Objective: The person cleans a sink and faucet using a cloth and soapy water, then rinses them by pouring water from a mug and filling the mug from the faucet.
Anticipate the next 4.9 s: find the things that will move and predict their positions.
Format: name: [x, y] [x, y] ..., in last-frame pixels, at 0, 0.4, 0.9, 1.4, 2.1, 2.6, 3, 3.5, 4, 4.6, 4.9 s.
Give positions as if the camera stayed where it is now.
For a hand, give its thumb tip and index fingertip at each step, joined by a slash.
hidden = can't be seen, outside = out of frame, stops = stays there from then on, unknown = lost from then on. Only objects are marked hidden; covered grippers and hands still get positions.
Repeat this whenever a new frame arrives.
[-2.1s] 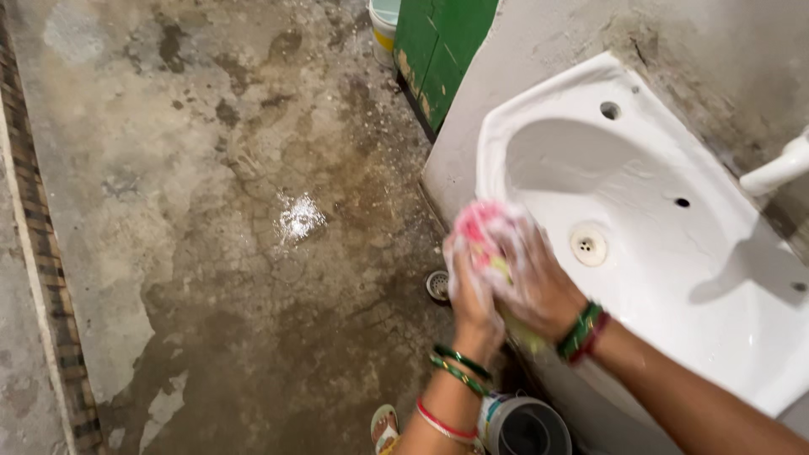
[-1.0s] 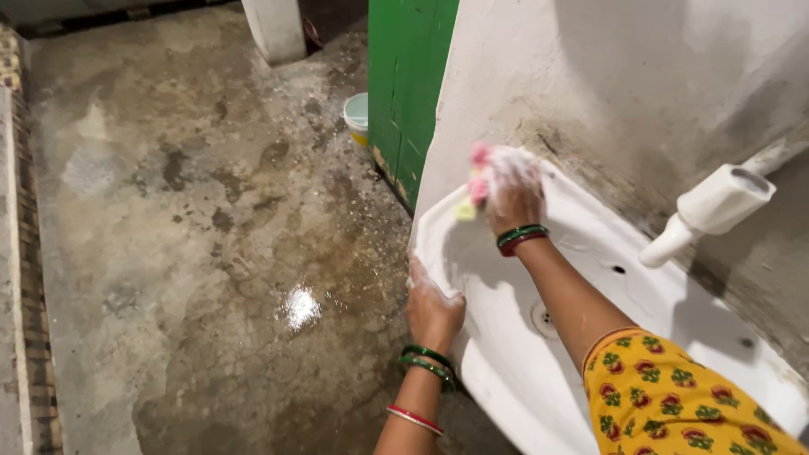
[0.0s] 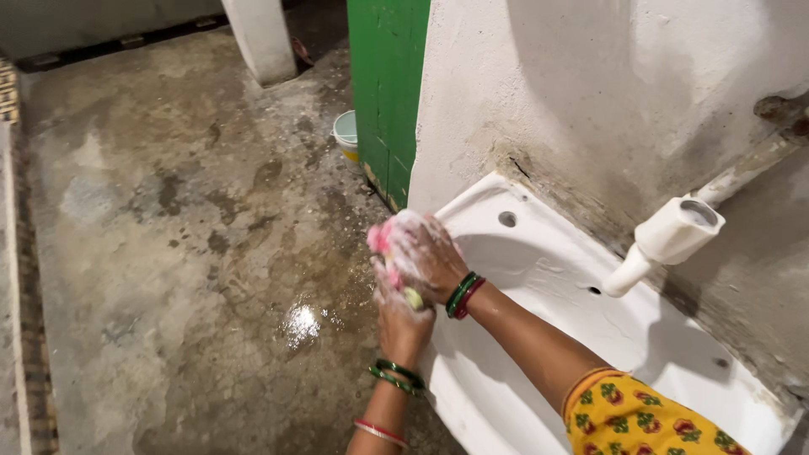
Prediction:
pink and yellow cloth: [392, 250] [436, 223] [453, 219] [489, 184] [469, 197] [490, 189] [423, 220] [490, 191] [406, 260] [424, 214] [422, 237]
left hand: [428, 304]/[372, 266] [443, 249]/[417, 189] [447, 226]/[451, 225] [487, 208]/[474, 176] [468, 209]/[462, 191] [477, 207]/[478, 184] [431, 236]/[433, 208] [486, 194]/[480, 187] [396, 264]/[404, 262] [410, 233]/[403, 230] [438, 271]/[415, 247]
right hand: [397, 262]/[399, 241] [437, 209]/[429, 209] [494, 200]/[484, 180] [498, 199]/[493, 184] [498, 196]/[493, 177] [494, 193]/[495, 181] [420, 222]/[416, 214] [492, 193]/[476, 185] [398, 267]/[390, 262] [408, 223]/[405, 216] [409, 235]/[430, 222]

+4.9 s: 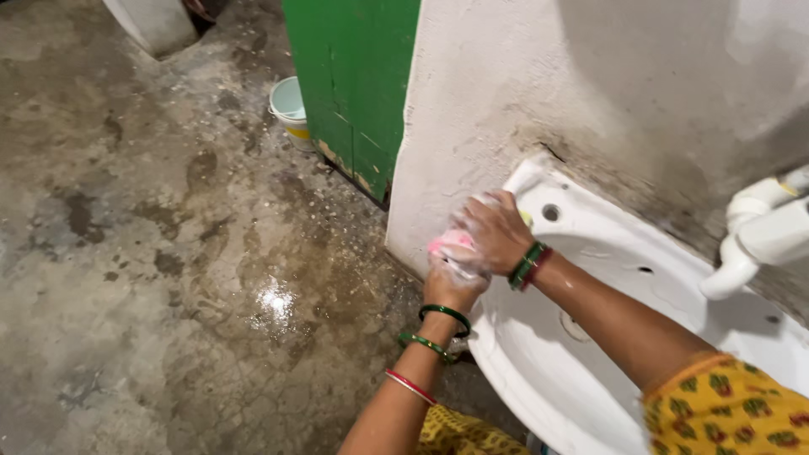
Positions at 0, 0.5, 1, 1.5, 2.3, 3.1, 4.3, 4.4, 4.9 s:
pink and yellow cloth: [458, 243] [494, 206] [522, 190] [563, 202] [531, 195] [487, 219] [504, 389] [468, 334] [504, 405]
left hand: [486, 278]/[446, 252] [467, 249]/[455, 245] [481, 251]/[462, 241] [491, 266]/[468, 230] [490, 253]/[477, 219] [467, 280]/[447, 259] [448, 324]/[447, 310] [426, 337]/[427, 317] [331, 359]/[337, 345]
right hand: [446, 245]/[462, 224] [515, 227]/[511, 205] [520, 215]/[524, 197] [567, 224]/[560, 203] [522, 210]/[531, 187] [441, 240]/[472, 244] [502, 396]/[516, 356] [469, 339]/[485, 307] [488, 419]/[505, 371]

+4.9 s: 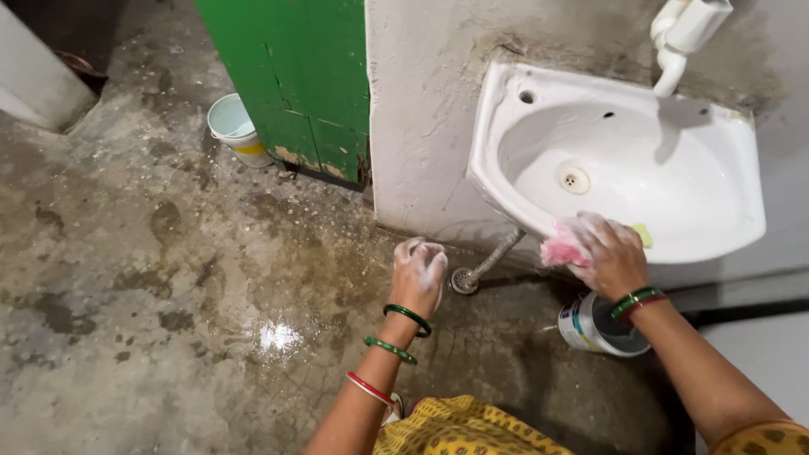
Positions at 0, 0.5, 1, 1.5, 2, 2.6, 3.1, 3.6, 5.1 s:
pink and yellow cloth: [571, 246] [490, 203] [501, 190] [493, 116] [498, 128] [488, 173] [498, 83] [500, 88] [498, 109]
left hand: [439, 255]/[436, 248] [477, 274]/[470, 264] [488, 216]/[479, 205] [432, 169]/[431, 166] [521, 134]/[489, 118] [506, 178]/[471, 167] [516, 81]/[488, 65] [520, 96]/[500, 74] [517, 111]/[494, 95]
right hand: [562, 264]/[563, 221] [493, 219]/[489, 184] [498, 213]/[486, 184] [482, 138]/[489, 105] [523, 163]/[548, 135] [524, 216]/[527, 188] [503, 215]/[519, 188] [497, 207]/[517, 190] [502, 216]/[527, 190]

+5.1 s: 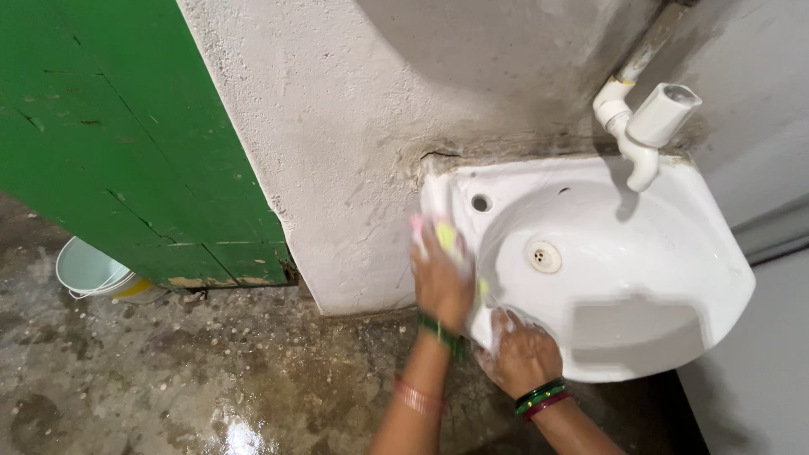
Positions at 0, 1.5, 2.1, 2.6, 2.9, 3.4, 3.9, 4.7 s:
pink and yellow cloth: [437, 236] [437, 213] [437, 235] [449, 305] [429, 184] [438, 237] [444, 310] [437, 214]
left hand: [462, 238]/[425, 218] [459, 219]/[407, 206] [461, 238]/[411, 230] [473, 304]/[419, 278] [456, 197]/[404, 181] [464, 241]/[409, 229] [469, 304]/[414, 278] [463, 224]/[408, 205]

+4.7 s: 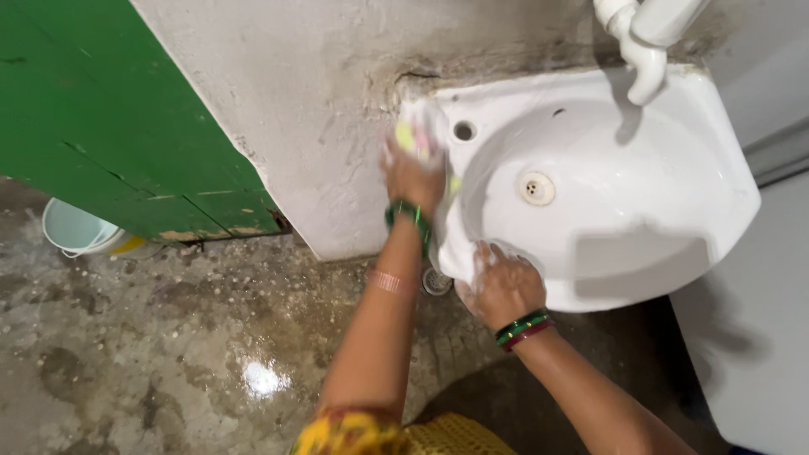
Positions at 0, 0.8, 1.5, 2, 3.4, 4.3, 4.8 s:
pink and yellow cloth: [416, 139] [402, 320] [481, 280] [605, 317] [463, 275] [613, 291] [647, 273]
left hand: [444, 149]/[383, 131] [404, 306]/[372, 280] [444, 248]/[458, 232] [452, 252]/[471, 237] [443, 234]/[470, 222] [477, 275]/[485, 265] [475, 285]/[483, 269]
right hand: [464, 282]/[482, 247] [443, 320]/[440, 289] [507, 271]/[503, 242] [553, 322]/[575, 297] [453, 295]/[444, 289] [581, 288]/[591, 279] [630, 279]/[632, 269]

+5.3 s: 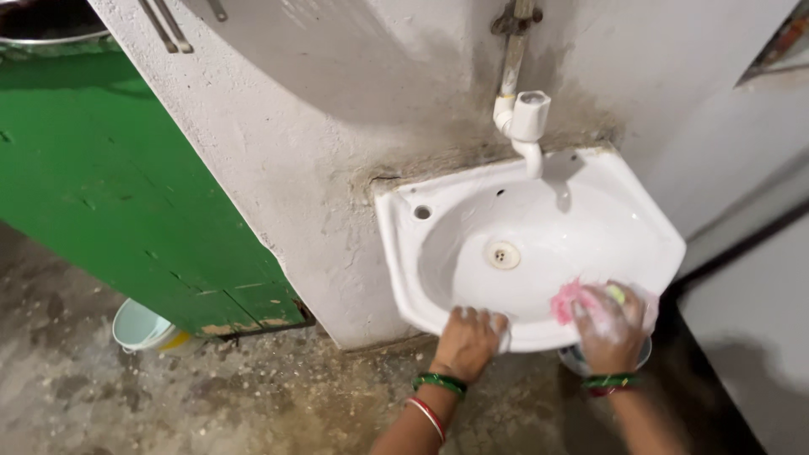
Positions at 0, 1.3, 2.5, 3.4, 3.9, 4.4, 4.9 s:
pink and yellow cloth: [594, 303] hidden [569, 316] [651, 297] [603, 284] [561, 282] [527, 234]
left hand: [486, 333]/[488, 324] [531, 330]/[522, 328] [474, 313]/[475, 304] [473, 312]/[476, 304] [472, 318]/[470, 300] [480, 323]/[475, 313] [486, 330]/[484, 316]
right hand: [573, 308]/[587, 293] [518, 210]/[513, 195] [553, 311]/[542, 311] [627, 319]/[614, 311] [574, 293]/[572, 293] [558, 287]/[544, 287] [534, 250]/[520, 248]

